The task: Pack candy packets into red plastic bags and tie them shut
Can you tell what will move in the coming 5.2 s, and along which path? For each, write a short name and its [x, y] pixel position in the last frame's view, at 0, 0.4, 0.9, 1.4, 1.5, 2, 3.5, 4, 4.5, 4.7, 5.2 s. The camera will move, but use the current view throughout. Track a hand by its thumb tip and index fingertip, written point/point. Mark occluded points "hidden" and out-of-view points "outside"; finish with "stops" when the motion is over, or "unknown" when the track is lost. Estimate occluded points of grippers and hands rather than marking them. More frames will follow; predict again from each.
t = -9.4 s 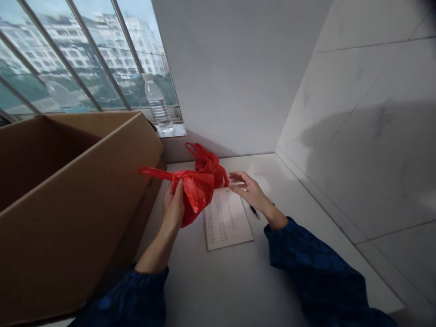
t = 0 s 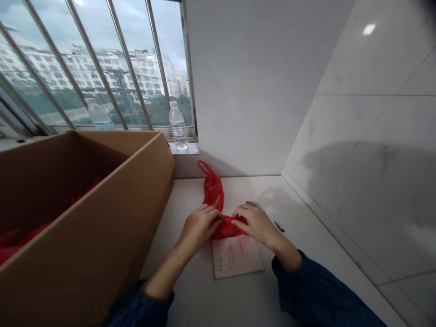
red plastic bag of candy: [227, 227] [228, 221] [229, 229] [228, 221] [228, 225] [236, 225] [231, 236] [230, 234] [223, 238] stops
gold candy packet with red lettering: hidden hidden hidden hidden hidden hidden [222, 224] [223, 219] [241, 205] [239, 202] [228, 228]
left hand: [220, 220]/[223, 221] [199, 207]/[201, 208] [221, 217]/[226, 215] [206, 205]/[209, 199] [212, 216]/[212, 227] [223, 238]/[230, 238] [207, 230]/[203, 237] [209, 224]/[205, 213] [227, 218]/[223, 224] [217, 206]/[213, 214] [209, 203]/[206, 209]
right hand: [232, 222]/[233, 221] [256, 210]/[257, 214] [240, 216]/[241, 217] [263, 207]/[259, 203] [248, 217]/[242, 214] [241, 258]/[236, 222] [235, 232]/[232, 229] [233, 227]/[227, 226] [241, 204]/[234, 208] [250, 197]/[239, 202] [234, 219]/[223, 215]

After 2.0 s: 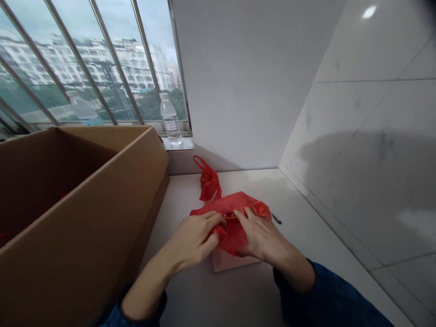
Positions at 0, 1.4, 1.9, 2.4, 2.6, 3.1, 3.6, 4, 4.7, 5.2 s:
red plastic bag of candy: [232, 221] [228, 231] [226, 230] [217, 235] stops
gold candy packet with red lettering: hidden [218, 219] [220, 214] [237, 200] [234, 198] [223, 224] [232, 228] [232, 229] stops
left hand: [219, 234]/[226, 234] [203, 226]/[200, 233] [205, 220]/[201, 209] [222, 214]/[218, 220] [211, 203]/[208, 210] [203, 200]/[201, 206] [217, 206]/[219, 209] [223, 210]/[220, 213] stops
right hand: [237, 253]/[232, 217] [232, 226]/[228, 224] [230, 222]/[223, 221] [237, 199]/[230, 203] [245, 192]/[234, 198] [229, 215]/[218, 211] [229, 208]/[228, 217] [241, 196]/[231, 209] [237, 198]/[235, 213] [237, 199]/[232, 210]

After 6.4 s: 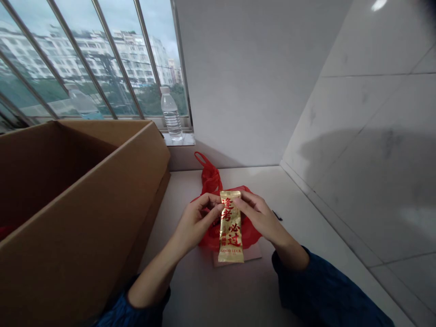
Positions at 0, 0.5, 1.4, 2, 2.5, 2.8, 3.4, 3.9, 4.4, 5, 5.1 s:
gold candy packet with red lettering: [231, 226] [241, 215] [241, 213] [241, 213] [240, 213] [240, 212] [231, 220] [226, 207] [230, 211] stops
left hand: [226, 206]/[225, 207] [235, 229]/[231, 231] [234, 237]/[230, 234] [234, 236]/[230, 235] [232, 234]/[228, 237] [231, 233]/[228, 236] [234, 217]/[224, 210] [231, 209]/[229, 196] [231, 212]/[233, 196] [232, 220]/[233, 194] [230, 218]/[234, 194]
right hand: [234, 199]/[234, 209] [245, 192]/[248, 202] [245, 191]/[250, 203] [245, 191]/[250, 203] [244, 193]/[253, 206] [245, 192]/[252, 205] [238, 199]/[238, 207] [238, 198]/[238, 194] [238, 199]/[237, 205] [244, 194]/[245, 199] [244, 193]/[246, 197]

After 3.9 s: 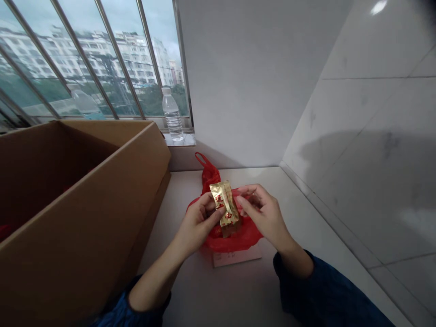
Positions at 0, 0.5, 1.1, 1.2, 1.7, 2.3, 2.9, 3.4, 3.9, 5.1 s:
left hand: [231, 209]/[230, 196] [232, 212]/[234, 196] [232, 220]/[234, 195] [231, 218]/[235, 194] [223, 211]/[226, 202] [220, 213]/[217, 203] [215, 204]/[213, 208] [211, 201]/[212, 191] stops
right hand: [239, 198]/[238, 194] [238, 199]/[238, 206] [245, 194]/[246, 200] [245, 194]/[246, 197] [244, 203]/[235, 192] [245, 200]/[240, 192] [250, 198]/[245, 197] [255, 197]/[249, 198] stops

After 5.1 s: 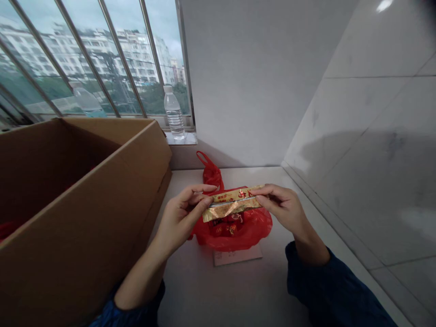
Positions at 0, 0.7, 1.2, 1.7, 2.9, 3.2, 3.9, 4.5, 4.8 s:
red plastic bag of candy: [232, 232] [232, 232] [232, 232] [230, 223] [252, 232] [271, 238] hidden [319, 265] [298, 263]
gold candy packet with red lettering: [232, 203] [243, 198] [224, 215] hidden hidden hidden hidden hidden hidden
left hand: [211, 199]/[213, 191] [204, 194]/[204, 183] [207, 219]/[209, 196] [213, 236]/[223, 219] [181, 200]/[180, 183] [177, 178]/[170, 166] [245, 192]/[248, 172] [255, 213]/[243, 176] [241, 206]/[241, 188]
right hand: [257, 197]/[250, 195] [262, 202]/[255, 197] [236, 210]/[228, 201] unknown

